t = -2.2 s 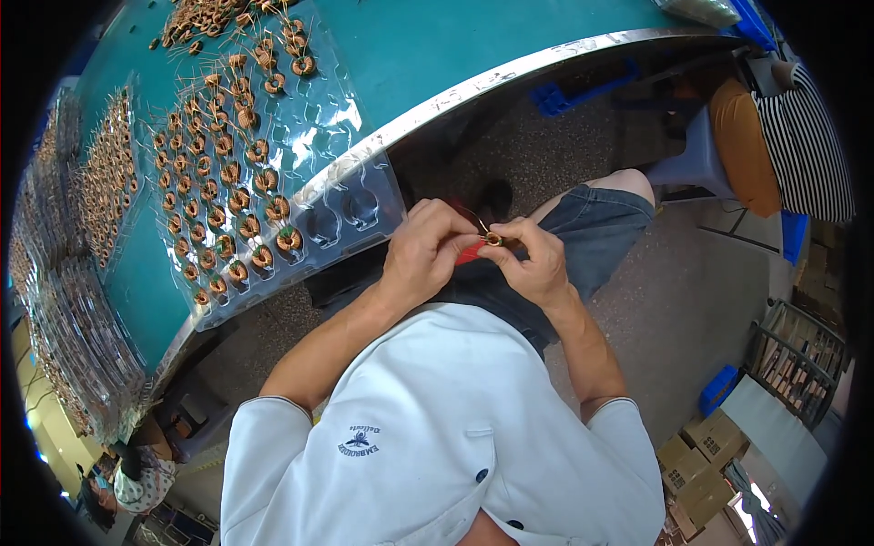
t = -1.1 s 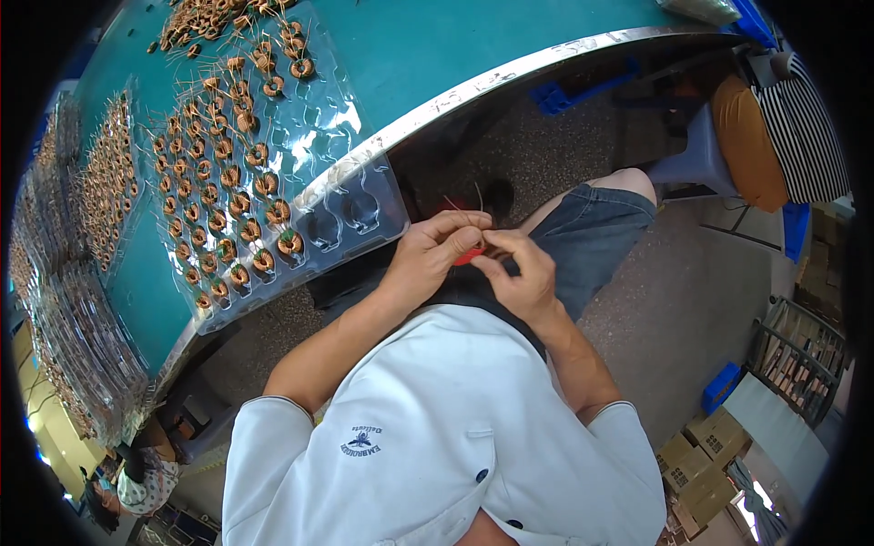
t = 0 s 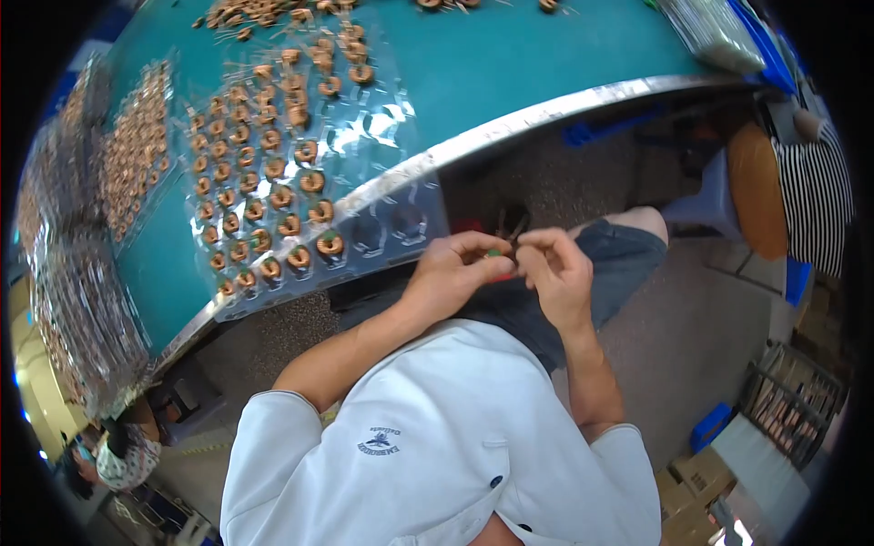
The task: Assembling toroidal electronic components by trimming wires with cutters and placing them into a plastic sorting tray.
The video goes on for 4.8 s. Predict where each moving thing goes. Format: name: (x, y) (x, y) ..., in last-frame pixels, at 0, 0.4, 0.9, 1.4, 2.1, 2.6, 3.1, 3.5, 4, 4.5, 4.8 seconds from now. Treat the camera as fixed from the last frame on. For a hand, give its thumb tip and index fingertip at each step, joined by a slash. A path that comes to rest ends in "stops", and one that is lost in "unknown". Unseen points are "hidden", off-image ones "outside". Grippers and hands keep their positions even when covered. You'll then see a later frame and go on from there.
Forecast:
copper-wound toroidal coil: (497, 255) (497, 193) (373, 97) stops
copper-wound toroidal coil: hidden hidden outside (558, 4) (515, 237) (530, 249) (541, 271) (550, 271) (550, 266) (558, 262) (548, 269)
left hand: (508, 262)/(506, 251) (479, 269)/(478, 228) (442, 257)/(457, 240) (450, 262)/(467, 247) (508, 247)/(507, 237) (519, 251)/(514, 252) (529, 274)/(513, 282) (522, 273)/(514, 270) (524, 260)/(525, 272) (526, 258)/(527, 243) (525, 273)/(530, 258)
right hand: (522, 249)/(523, 241) (507, 174)/(508, 185) (414, 32)/(426, 30) (560, 5)/(578, 8) (517, 255)/(514, 253) (535, 260)/(533, 237) (527, 280)/(525, 260) (530, 282)/(545, 263) (531, 274)/(548, 258) (546, 263)/(550, 251) (540, 265)/(545, 258)

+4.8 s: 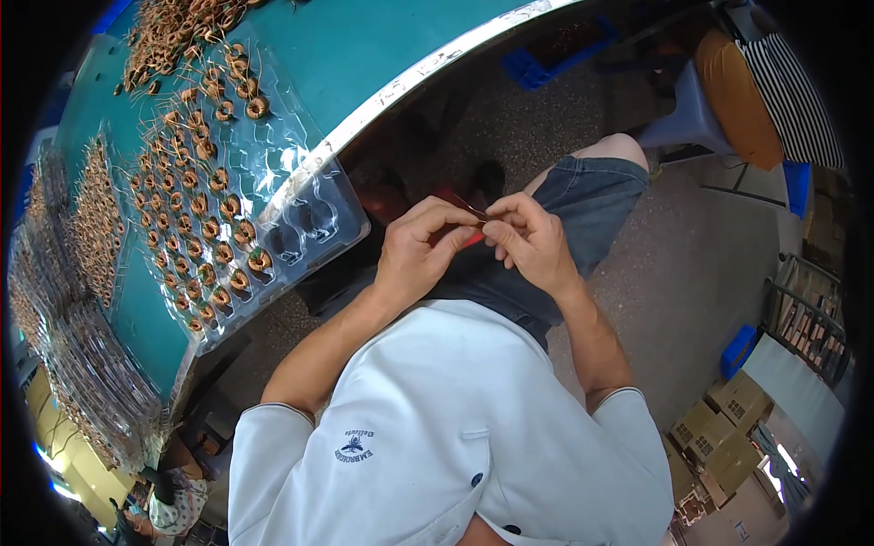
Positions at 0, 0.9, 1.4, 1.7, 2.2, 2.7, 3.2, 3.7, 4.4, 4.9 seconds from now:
copper-wound toroidal coil: (489, 227) (483, 234) (491, 215) (468, 234) (455, 268) (440, 229) (424, 232) (241, 139) (230, 134) (230, 134)
left hand: (470, 236)/(471, 219) (469, 237)/(474, 227) (468, 222)/(448, 186) (460, 230)/(466, 220) (469, 279)/(463, 276) (443, 235)/(442, 217) (432, 244)/(439, 226) (337, 260)/(349, 235) (340, 252)/(355, 240) (381, 239)/(403, 239)
right hand: (486, 224)/(493, 214) (476, 235)/(487, 225) (481, 219)/(489, 208) (475, 245)/(474, 224) (504, 169)/(499, 172) (437, 223)/(442, 216) (400, 232)/(408, 224) (202, 143)/(211, 127) outside outside

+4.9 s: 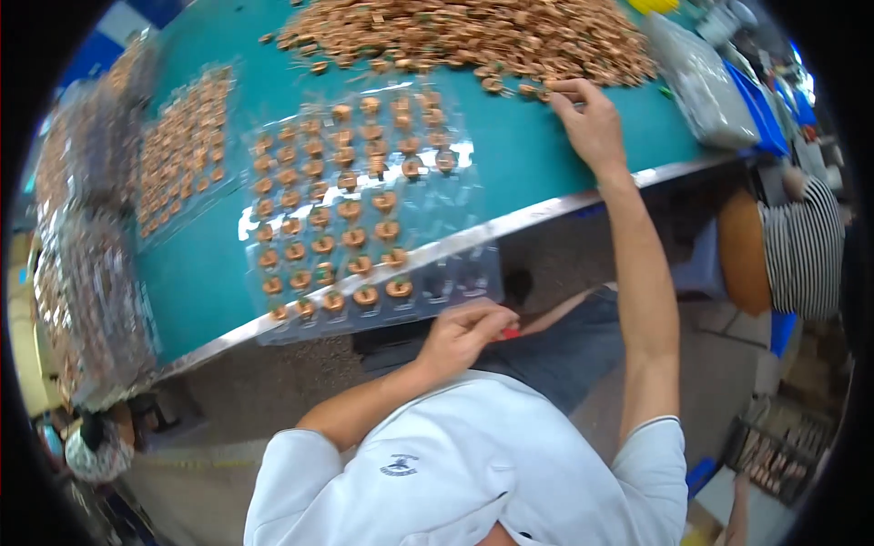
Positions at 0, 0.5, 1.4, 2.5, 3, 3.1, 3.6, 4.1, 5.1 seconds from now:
copper-wound toroidal coil: (546, 94) (639, 215) (556, 324) (551, 326) (550, 333) (557, 329) (532, 327) (536, 339) (508, 245)
left hand: (504, 316)/(514, 322) (543, 317)/(545, 288) (533, 324)/(540, 321) (535, 332)/(543, 314) (537, 320)/(536, 317) (543, 318)/(541, 311) (540, 333)/(538, 324) (538, 349)/(533, 342) (517, 326)/(522, 296)
right hand: (553, 96)/(558, 89) (637, 218)/(629, 210) (563, 311)/(553, 315) (540, 333)/(546, 317) (537, 340)/(550, 328) (541, 333)/(555, 322) (538, 342)/(545, 324) (546, 321)/(543, 320) (524, 234)/(522, 240)

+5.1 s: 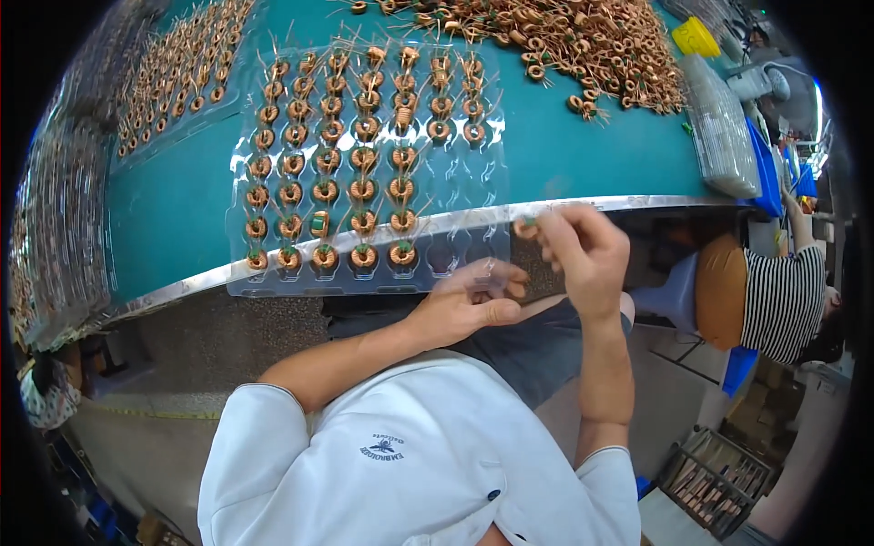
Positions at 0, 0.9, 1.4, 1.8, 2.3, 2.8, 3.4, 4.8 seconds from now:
copper-wound toroidal coil: (526, 227) (446, 146) stops
copper-wound toroidal coil: hidden hidden (610, 96) (590, 271) (537, 310) (576, 298) (559, 318) (555, 326)
left hand: (518, 311)/(522, 281) (502, 314)/(507, 308) (522, 333)/(527, 324) (534, 301)/(541, 276) (523, 309)/(519, 310) (547, 287)/(548, 260) (541, 305)/(533, 313) (541, 293)/(534, 279)
right hand: (547, 218)/(542, 224) (569, 118)/(585, 109) (604, 117)/(607, 112) (597, 275)/(588, 256) (544, 316)/(544, 299) (571, 301)/(577, 291) (550, 319)/(567, 310) (544, 325)/(558, 320)

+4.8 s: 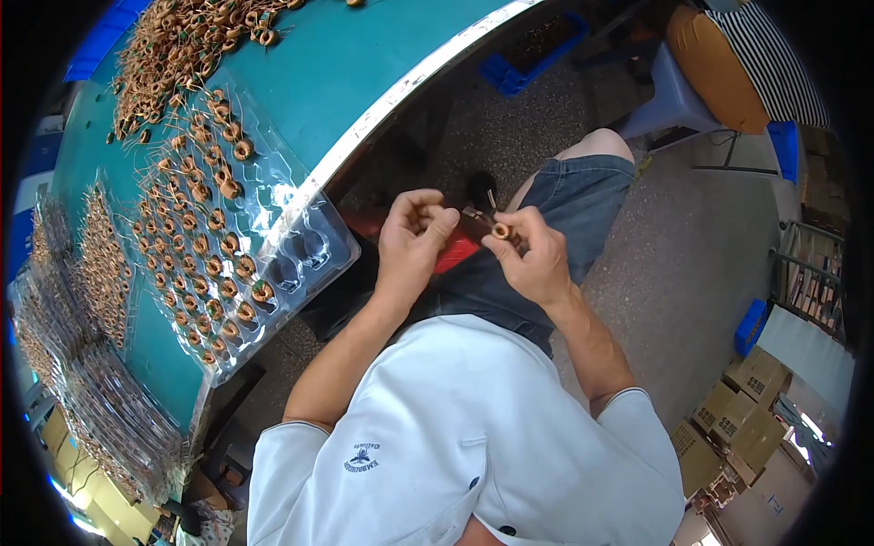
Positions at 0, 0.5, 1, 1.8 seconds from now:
copper-wound toroidal coil: (501, 231) (475, 255) (478, 251) (409, 245)
left hand: (451, 212)/(443, 199) (475, 255)/(483, 244) (478, 258)/(484, 256) (422, 247)/(427, 227)
right hand: (487, 238)/(501, 221) (487, 234)/(484, 218) (479, 232)/(483, 235) (432, 203)/(437, 210)

